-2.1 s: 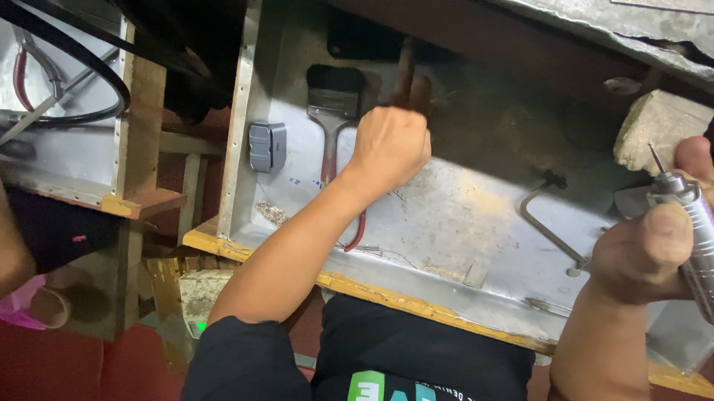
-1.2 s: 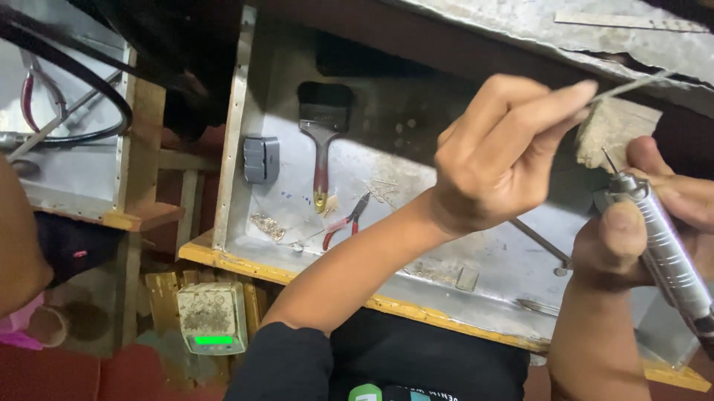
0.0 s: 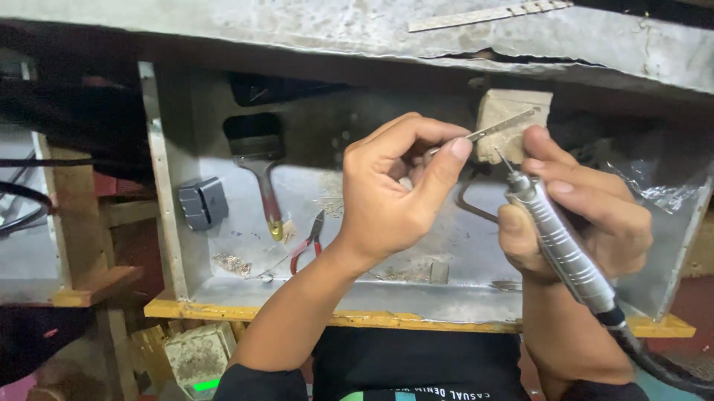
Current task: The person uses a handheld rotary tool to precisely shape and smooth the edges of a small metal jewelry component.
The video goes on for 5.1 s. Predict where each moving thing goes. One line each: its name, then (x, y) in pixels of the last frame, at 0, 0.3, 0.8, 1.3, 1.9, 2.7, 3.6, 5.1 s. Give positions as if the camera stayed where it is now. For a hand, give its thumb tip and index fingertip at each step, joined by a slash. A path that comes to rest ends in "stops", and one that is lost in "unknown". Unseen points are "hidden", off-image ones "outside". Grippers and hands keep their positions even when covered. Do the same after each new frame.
silver rotary tool handpiece: (561, 245) (561, 240) (560, 238) (558, 232) (557, 231) (559, 234) (561, 234) (574, 236)
right hand: (504, 216)/(563, 192) (501, 206)/(560, 187) (500, 204)/(551, 187) (495, 200)/(551, 186) (494, 198)/(546, 187) (493, 182)/(544, 184) (501, 174)/(554, 189) (511, 203)/(570, 183)

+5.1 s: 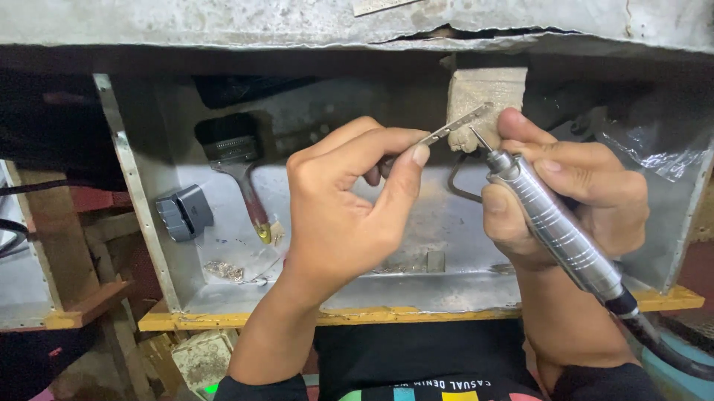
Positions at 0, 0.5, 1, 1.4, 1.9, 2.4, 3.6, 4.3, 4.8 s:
silver rotary tool handpiece: (557, 226) (545, 221) stops
left hand: (417, 145)/(432, 149) (418, 149)/(416, 159) (415, 149)/(413, 162) stops
right hand: (489, 194)/(550, 168) (471, 184)/(528, 169) (467, 185)/(525, 171) (469, 184)/(525, 169) (468, 183)/(526, 168) (467, 175)/(526, 169) (466, 185)/(524, 171) stops

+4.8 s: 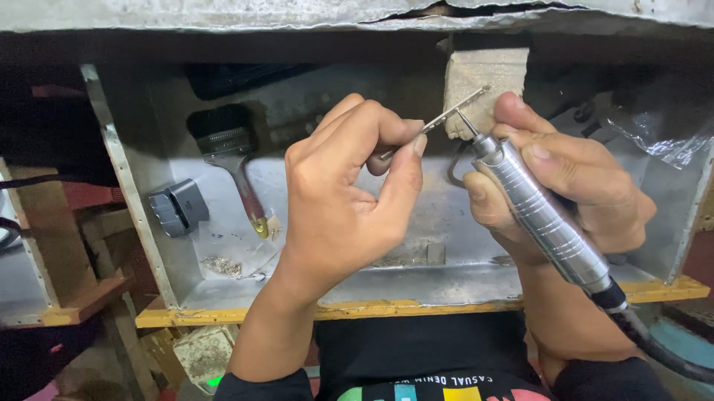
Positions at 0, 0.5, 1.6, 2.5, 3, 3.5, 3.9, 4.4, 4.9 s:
right hand: (463, 181)/(526, 160) (463, 180)/(525, 162) (466, 176)/(526, 161) (469, 171)/(535, 154) (466, 171)/(530, 157) (468, 170)/(528, 156) (472, 171)/(534, 154) (477, 170)/(542, 152) (468, 172)/(538, 152)

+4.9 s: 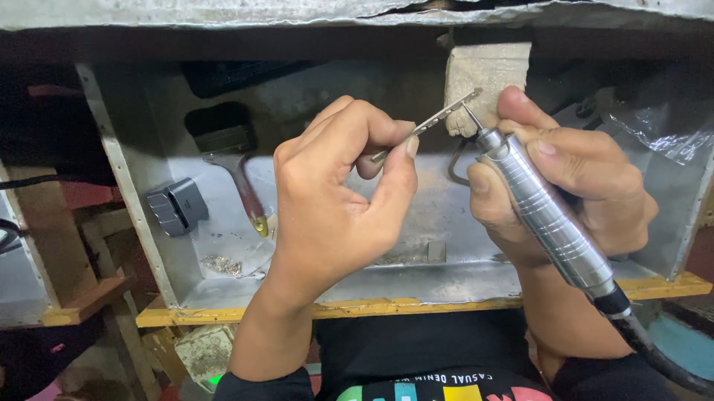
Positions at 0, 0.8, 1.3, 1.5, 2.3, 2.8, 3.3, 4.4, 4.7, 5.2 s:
right hand: (468, 171)/(540, 151) (469, 168)/(538, 147) (470, 170)/(541, 149) (477, 166)/(544, 147) (470, 172)/(540, 151) (471, 168)/(539, 149) (469, 169)/(540, 147) (466, 172)/(531, 151) (468, 172)/(532, 151) (484, 172)/(551, 149)

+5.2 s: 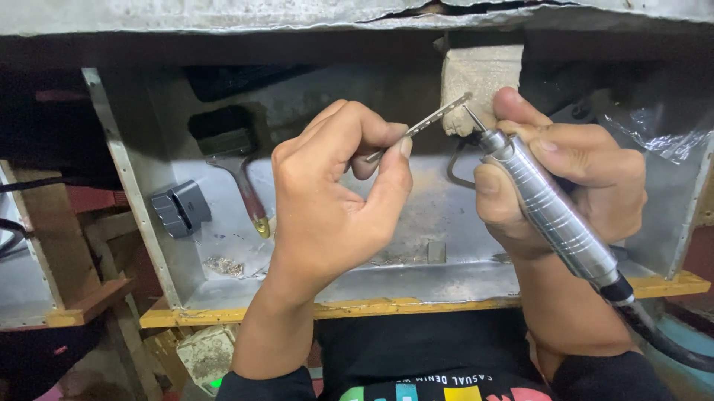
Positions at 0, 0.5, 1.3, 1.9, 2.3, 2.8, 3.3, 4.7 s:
right hand: (481, 170)/(545, 147) (473, 170)/(535, 148) stops

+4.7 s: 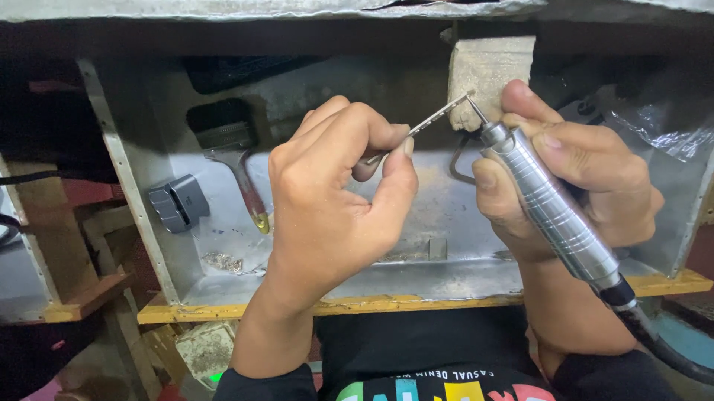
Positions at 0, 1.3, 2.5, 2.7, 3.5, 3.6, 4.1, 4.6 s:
silver rotary tool handpiece: (552, 203) (552, 206) (620, 152) (601, 160) (552, 190) (550, 186) (541, 185) (562, 224)
thin notched metal strip: (421, 126) (423, 128) (269, 78) (294, 108) (336, 120) (226, 27) (208, 5) outside
thin notched metal strip: hidden hidden outside outside outside outside outside (500, 106)
left hand: (395, 149)/(392, 163) (401, 149)/(396, 163) (240, 120)/(241, 103) (265, 137)/(277, 114) (297, 145)/(320, 133) (170, 59)/(210, 78) outside (409, 117)/(457, 98)
right hand: (476, 167)/(543, 148) (474, 164)/(541, 144) (553, 83)/(581, 144) (518, 97)/(546, 149) (520, 151)/(524, 170) (513, 151)/(520, 170) (494, 154)/(504, 173) (524, 190)/(526, 193)

